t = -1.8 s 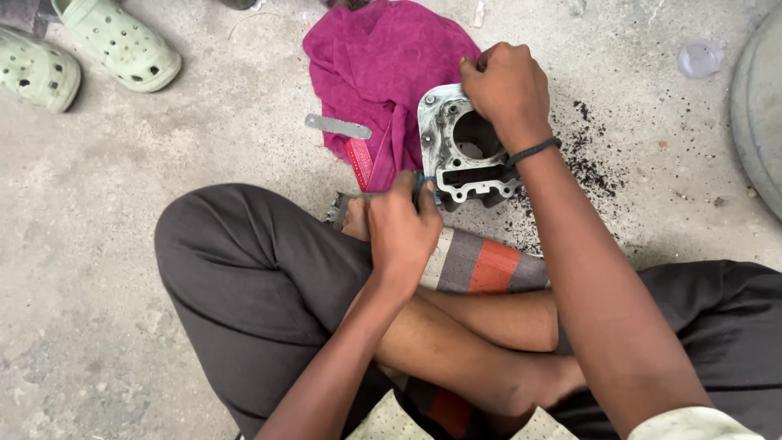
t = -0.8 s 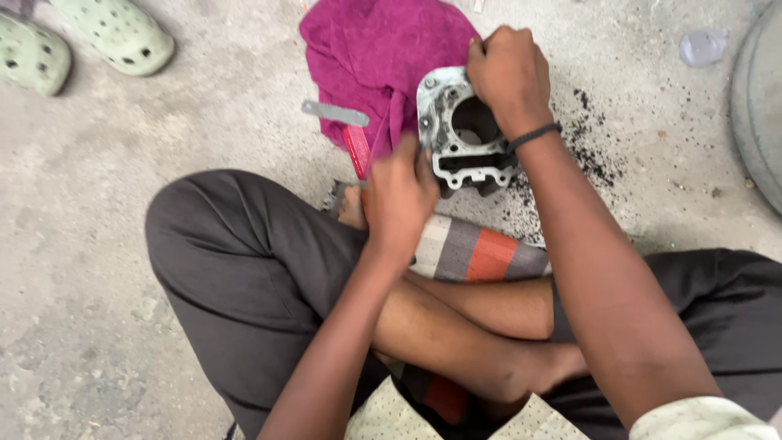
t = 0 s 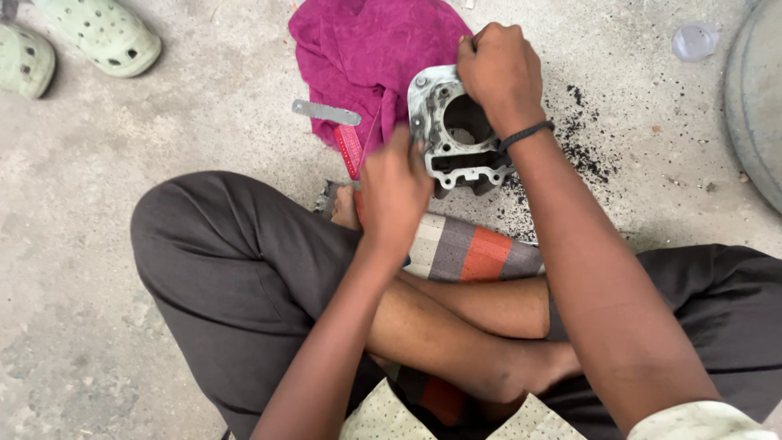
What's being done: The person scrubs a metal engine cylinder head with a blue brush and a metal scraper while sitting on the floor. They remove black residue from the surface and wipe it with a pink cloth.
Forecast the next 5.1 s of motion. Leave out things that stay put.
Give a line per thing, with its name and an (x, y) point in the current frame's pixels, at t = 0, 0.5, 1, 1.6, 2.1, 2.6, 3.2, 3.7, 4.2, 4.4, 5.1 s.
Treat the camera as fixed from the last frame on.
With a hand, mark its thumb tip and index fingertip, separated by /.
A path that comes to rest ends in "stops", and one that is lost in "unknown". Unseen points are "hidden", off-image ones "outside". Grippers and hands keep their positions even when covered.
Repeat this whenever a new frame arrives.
blue scrubbing pad: (405, 140) (402, 157) (415, 167) (415, 130) (408, 153) (412, 171) (417, 115) (381, 122) (408, 148) (418, 109) (411, 141)
left hand: (413, 145)/(409, 153) (409, 150)/(397, 155) (410, 162)/(402, 171) (409, 144)/(400, 154) (410, 160)/(396, 174) (412, 159)/(395, 175) (410, 130)/(403, 128) (376, 135)/(367, 135) (406, 145)/(405, 134) (409, 120)/(408, 111) (415, 139)/(410, 128)
right hand: (461, 41)/(471, 62) (458, 40)/(469, 56) (463, 40)/(474, 50) (463, 44)/(478, 56) (464, 38)/(477, 46) (467, 39)/(482, 45) (466, 42)/(480, 54) (475, 33)/(481, 57) (491, 19)/(467, 57) (492, 20)/(464, 59) (484, 27)/(464, 70)

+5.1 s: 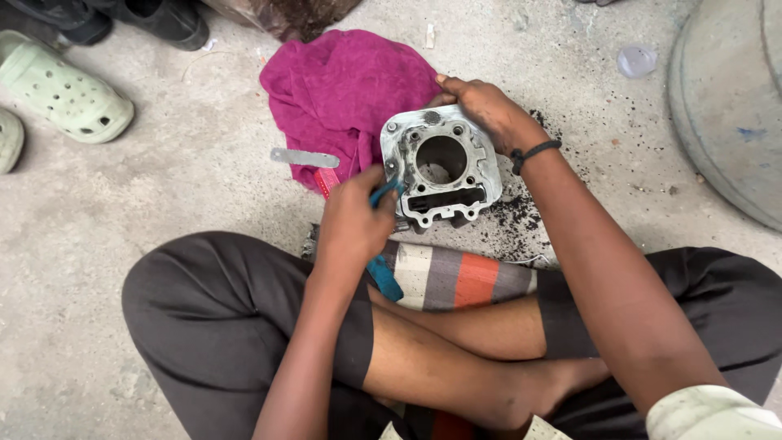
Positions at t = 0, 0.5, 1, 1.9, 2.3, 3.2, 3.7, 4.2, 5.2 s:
blue scrubbing pad: (386, 191) (379, 198) (383, 202) (374, 170) (358, 167) (374, 156) (366, 145) (369, 144) (400, 167)
left hand: (390, 189)/(383, 179) (384, 193)/(377, 191) (387, 200)/(380, 191) (377, 176)/(366, 171) (363, 170)/(348, 167) (380, 160)/(372, 155) (379, 148)/(368, 149) (384, 154)/(372, 159) (393, 176)/(400, 155)
right hand: (440, 76)/(426, 114) (431, 80)/(429, 116) (422, 80)/(421, 116) (430, 79)/(442, 118) (433, 81)/(437, 120) (433, 81)/(448, 119) (432, 83)/(452, 120) (434, 84)/(452, 120) (423, 88)/(441, 115)

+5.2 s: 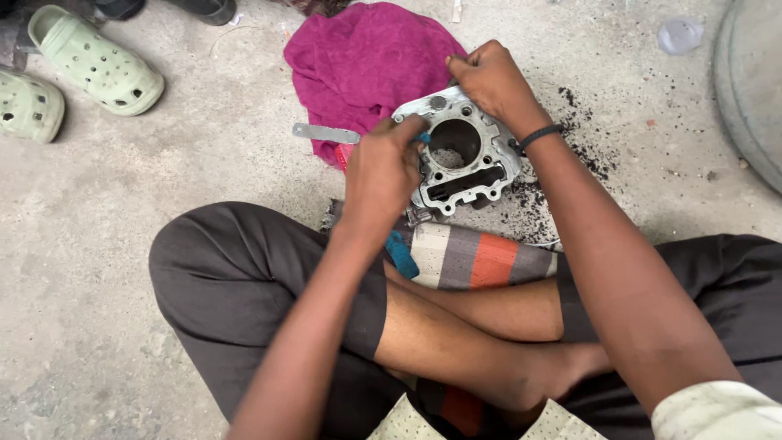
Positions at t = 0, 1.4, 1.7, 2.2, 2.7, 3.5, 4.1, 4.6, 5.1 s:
blue scrubbing pad: (420, 137) (421, 165) (416, 157) (421, 161) (426, 174) (413, 184) (405, 174) (410, 157) (399, 183)
left hand: (413, 146)/(421, 125) (413, 213)/(431, 169) (409, 208)/(429, 168) (407, 200)/(427, 164) (407, 203)/(423, 166) (401, 195)/(410, 160) (404, 208)/(416, 159) (404, 197)/(414, 156) (401, 206)/(406, 166)
right hand: (449, 64)/(467, 92) (452, 64)/(472, 96) (452, 68)/(472, 97) (457, 67)/(475, 96) (460, 62)/(476, 89) (467, 64)/(481, 94) (457, 63)/(474, 86) (451, 71)/(467, 87) (448, 60)/(470, 90)

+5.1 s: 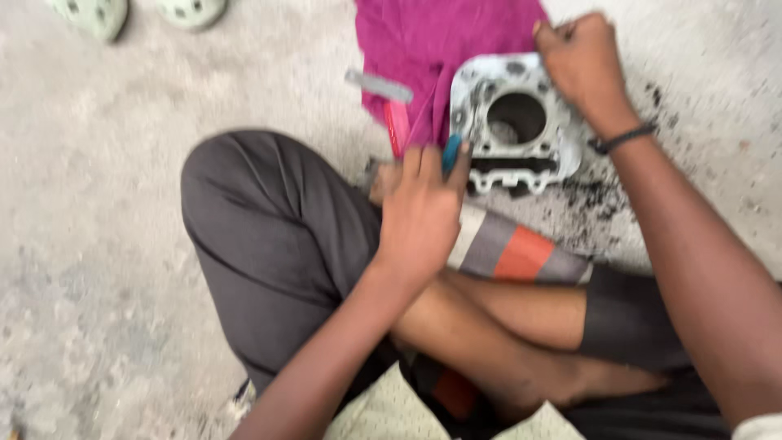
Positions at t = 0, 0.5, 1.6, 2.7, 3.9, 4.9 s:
blue scrubbing pad: (452, 152) (472, 117) (458, 130) (477, 99) (467, 94) (453, 102)
left hand: (448, 177)/(464, 134) (460, 155)/(482, 114) (438, 172)/(472, 131) (436, 138)/(488, 121) (430, 131)/(481, 106) (456, 90)/(458, 88)
right hand: (537, 23)/(552, 64) (535, 29)/(548, 73) (537, 32)/(553, 74) (544, 36)/(549, 73) (540, 42)/(546, 77) (549, 147)/(556, 133)

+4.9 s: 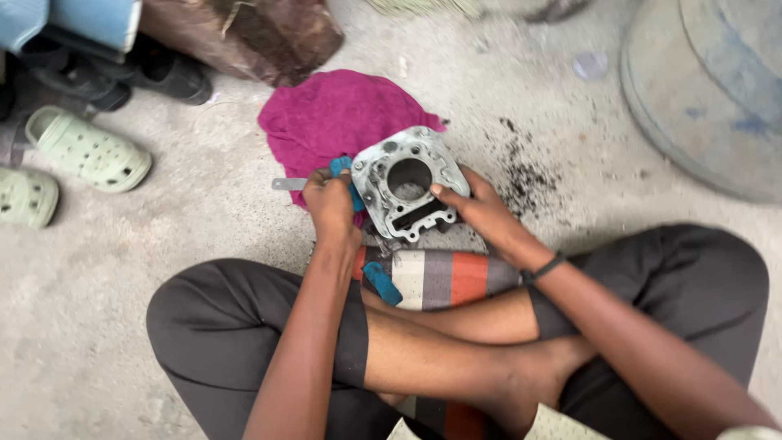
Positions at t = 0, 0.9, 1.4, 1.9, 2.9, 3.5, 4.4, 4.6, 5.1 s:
metal engine cylinder head: (411, 183) (490, 143) (488, 139) (489, 148) (482, 141) stops
blue scrubbing pad: (346, 177) (421, 152) (467, 172) (469, 173) hidden (465, 153) (465, 173) (478, 184) (463, 172)
left hand: (344, 167)/(344, 165) (426, 153)/(415, 124) (451, 186)/(464, 162) (461, 191)/(475, 170) (453, 168)/(459, 156) (470, 170)/(468, 145) (454, 194)/(465, 167) (455, 206)/(474, 176) (442, 196)/(461, 160)
right hand: (435, 187)/(440, 170) (530, 99)/(516, 110) (530, 103)/(511, 109) (529, 107)/(515, 107) (525, 105)/(514, 102) stops

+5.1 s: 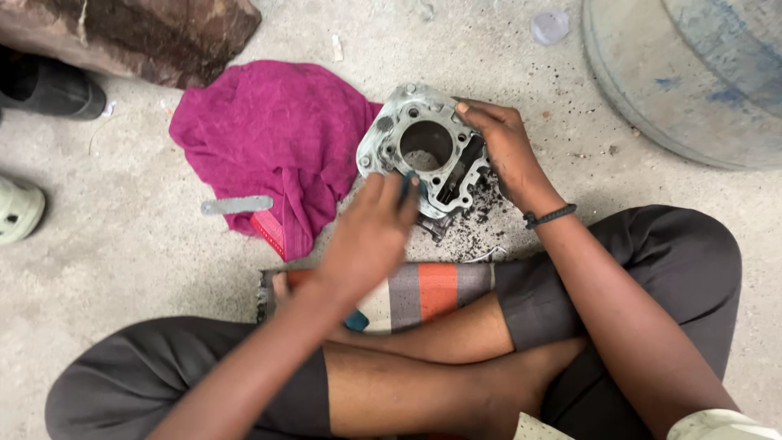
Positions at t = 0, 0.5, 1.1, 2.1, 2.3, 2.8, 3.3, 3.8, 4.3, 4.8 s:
blue scrubbing pad: (407, 186) (395, 166) (408, 185) (396, 179) (408, 182) (380, 159) (410, 185) (410, 193) (420, 188) (421, 187)
left hand: (388, 213)/(404, 174) (388, 205)/(404, 168) (393, 208)/(413, 177) (375, 207)/(404, 177) (371, 213)/(411, 177) (373, 200)/(399, 164) (386, 213)/(423, 178) (395, 219)/(419, 192) (409, 207)/(411, 185) (410, 211)/(423, 178)

